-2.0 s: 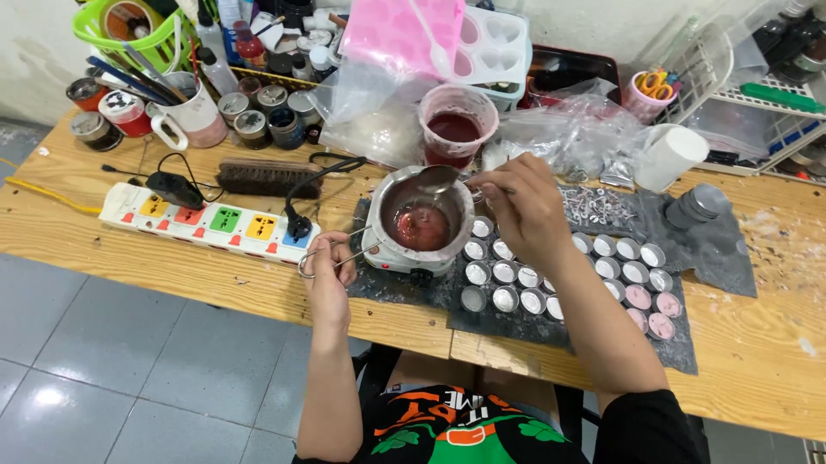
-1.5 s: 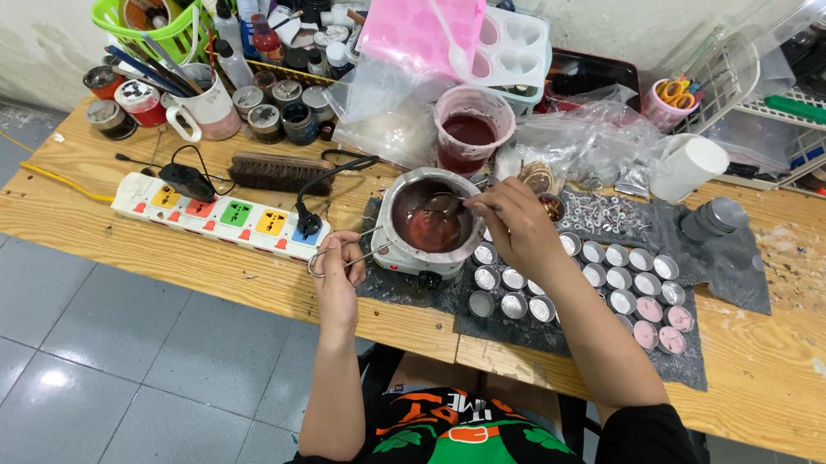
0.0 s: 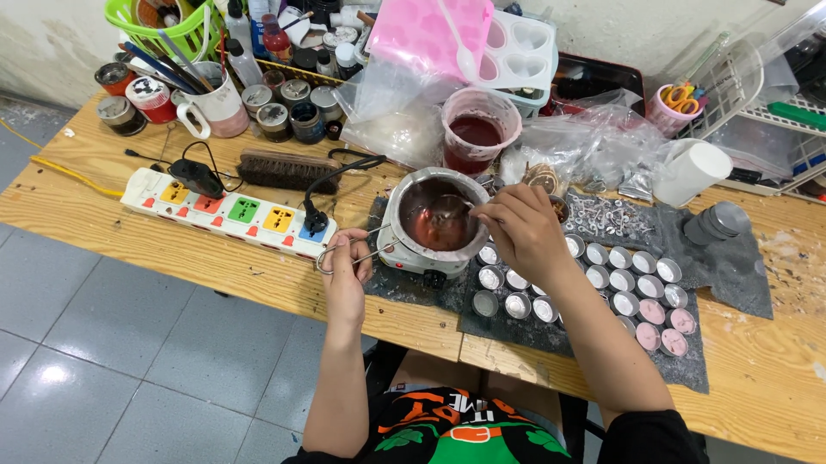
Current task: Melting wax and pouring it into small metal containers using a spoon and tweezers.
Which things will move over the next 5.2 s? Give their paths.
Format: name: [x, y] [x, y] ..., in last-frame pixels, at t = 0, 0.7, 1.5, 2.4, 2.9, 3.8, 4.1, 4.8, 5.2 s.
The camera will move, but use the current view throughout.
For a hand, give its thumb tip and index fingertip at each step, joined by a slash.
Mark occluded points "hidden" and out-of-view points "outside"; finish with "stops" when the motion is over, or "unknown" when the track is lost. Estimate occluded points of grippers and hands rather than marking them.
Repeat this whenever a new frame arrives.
metal spoon: [461, 206] [467, 215] [460, 209] [457, 215] [451, 218] [457, 223] [462, 225] [478, 238] [475, 238]
left hand: [343, 237]/[364, 236] [347, 237]/[367, 238] [356, 253]/[323, 222] [384, 259]/[372, 227] stops
right hand: [480, 216]/[478, 212] [489, 215]/[488, 211] [479, 225]/[474, 215] [502, 193]/[487, 198] [475, 224]/[471, 219] [481, 212]/[474, 214] [507, 201]/[491, 210] [521, 250]/[513, 247] [523, 255]/[514, 251]

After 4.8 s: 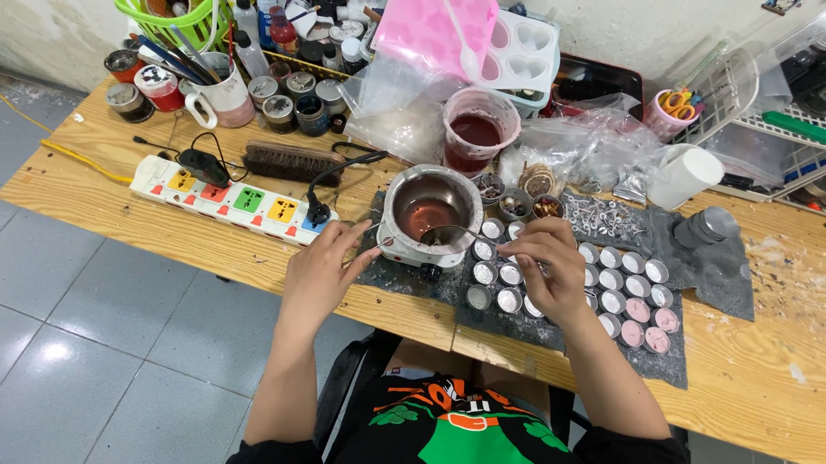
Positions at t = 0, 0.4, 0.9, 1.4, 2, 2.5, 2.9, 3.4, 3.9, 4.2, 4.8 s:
metal spoon: [470, 237] [467, 238] [478, 228] [487, 218] [483, 230] stops
metal melting pot with wire handle: [432, 210] [433, 211] [434, 211] [434, 209] [437, 214] [442, 220] [441, 223] [440, 223] [443, 219] [448, 219] [443, 210]
dark metal tweezers: hidden hidden hidden hidden [552, 259] [565, 272] [515, 268] [483, 258] [579, 267] [661, 250] [664, 244]
left hand: [376, 255]/[367, 225] [377, 254]/[366, 225] [378, 254]/[368, 224] [378, 253]/[369, 224] [388, 263]/[374, 232] [388, 262]/[378, 232] [388, 263]/[375, 234] [388, 264]/[375, 235] [404, 291]/[404, 263] [465, 309]/[475, 283] [528, 253]/[542, 259]
right hand: [512, 250]/[505, 247] [514, 256]/[506, 251] [533, 212]/[515, 216] [531, 228]/[520, 224] [543, 265]/[555, 255] [565, 281]/[571, 272] [520, 280]/[511, 259] [484, 267]/[485, 256] [569, 269]/[569, 260] [655, 252]/[658, 247] [660, 258]/[663, 256]

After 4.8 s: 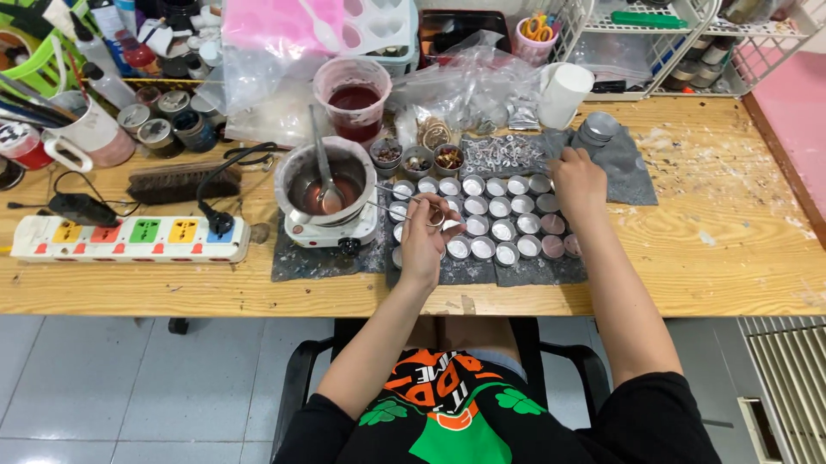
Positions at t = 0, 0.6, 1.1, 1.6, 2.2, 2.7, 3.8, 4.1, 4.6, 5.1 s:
metal spoon: [323, 162] [323, 162] [323, 162] [323, 162] [323, 162] [323, 162] [319, 147] [304, 166] [314, 142] [319, 157]
dark metal tweezers: [552, 161] [612, 178] [596, 195] [541, 146] [339, 156] [469, 180] hidden hidden hidden hidden
small metal tin with pink wax: [552, 224] [552, 224] [554, 226] [472, 174] [345, 188] [356, 190] [339, 195] [342, 200] [344, 186] [347, 192]
left hand: [422, 201]/[437, 203] [432, 177]/[445, 177] [433, 173]/[446, 172] [429, 180]/[450, 190] [425, 192]/[448, 204] [388, 243]/[402, 267] [240, 212]/[260, 208] [228, 204]/[254, 201] [231, 200]/[255, 198] [234, 198]/[260, 198]
right hand: [553, 175]/[555, 172] [603, 181]/[605, 170] [587, 190]/[594, 187] [538, 139]/[550, 129] [343, 168]/[349, 154] [471, 189]/[470, 177] [362, 146]/[358, 143] [355, 180]/[351, 171] [367, 151]/[370, 148] [364, 148]/[377, 149]

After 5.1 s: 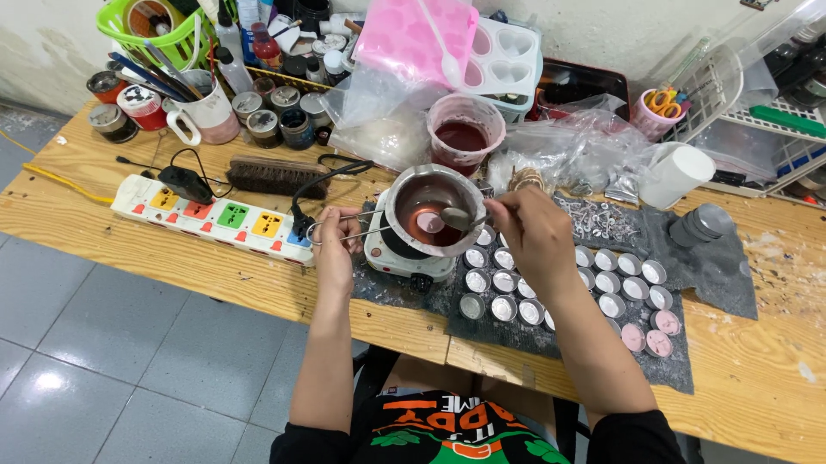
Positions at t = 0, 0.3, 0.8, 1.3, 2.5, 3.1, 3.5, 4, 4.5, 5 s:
metal spoon: [470, 220] [462, 219] [458, 208] [427, 222] [429, 240] [430, 221] [436, 229] [446, 221] [455, 215] [437, 224]
metal melting pot with wire handle: [435, 210] [436, 211] [422, 219] [419, 221] [424, 222] [425, 219] [426, 220] [433, 214] [433, 215] [425, 218]
small metal tin with pink wax: [430, 222] [429, 221] [421, 225] [412, 227] [413, 232] [415, 226] [423, 233] [428, 216] [438, 228] [416, 239]
left hand: [332, 210]/[356, 214] [332, 211]/[356, 214] [318, 224]/[341, 225] [320, 232]/[344, 231] [327, 240]/[350, 239] [327, 241]/[349, 238] [325, 239]/[347, 238] [335, 223]/[355, 223] [334, 230]/[356, 229] [323, 233]/[345, 232]
right hand: [488, 203]/[500, 206] [476, 173]/[483, 184] [502, 155]/[503, 167] [436, 214]/[443, 209] [439, 237]/[442, 231] [453, 240]/[450, 231] [461, 232]/[461, 228] [460, 226]/[460, 217] [472, 216]/[475, 211] [464, 228]/[462, 222]

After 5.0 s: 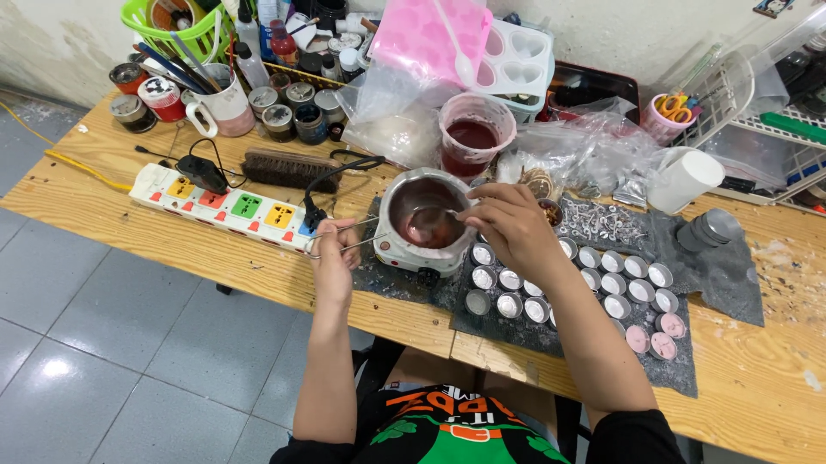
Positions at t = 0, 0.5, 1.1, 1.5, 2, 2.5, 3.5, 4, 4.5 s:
metal spoon: [441, 215] [440, 206] [445, 207] [445, 213] [450, 205] [436, 215] [457, 206] [452, 212] [485, 213]
small metal tin with pink wax: [421, 232] [430, 215] [437, 217] [435, 225] [423, 218] [428, 225] stops
right hand: [468, 223]/[466, 216] [462, 217]/[465, 211] [470, 218]/[470, 211] [471, 221]/[471, 216] [481, 209]/[480, 205] [460, 223]/[462, 218] [504, 200]/[492, 201] [483, 213]/[477, 210] [493, 208]/[496, 181]

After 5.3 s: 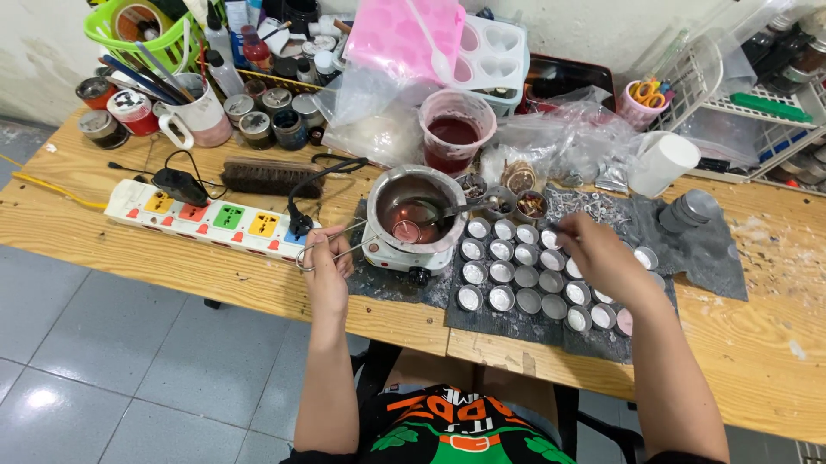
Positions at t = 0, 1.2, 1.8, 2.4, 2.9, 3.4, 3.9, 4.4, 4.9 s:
dark metal tweezers: [559, 235] [424, 222] [442, 196] [432, 212] [455, 233] [477, 234] [476, 228] [487, 226] [510, 223]
small metal tin with pink wax: [407, 232] [400, 230] [417, 194] [407, 220] [426, 230] [442, 227] [443, 224] [450, 217] [470, 214]
right hand: [558, 239]/[562, 227] [428, 224]/[436, 223] [448, 201]/[458, 202] [440, 212]/[453, 212] [492, 249]/[473, 240] [494, 247]/[497, 247] [494, 242]/[499, 241] [506, 237]/[508, 234] [526, 235]/[534, 238]

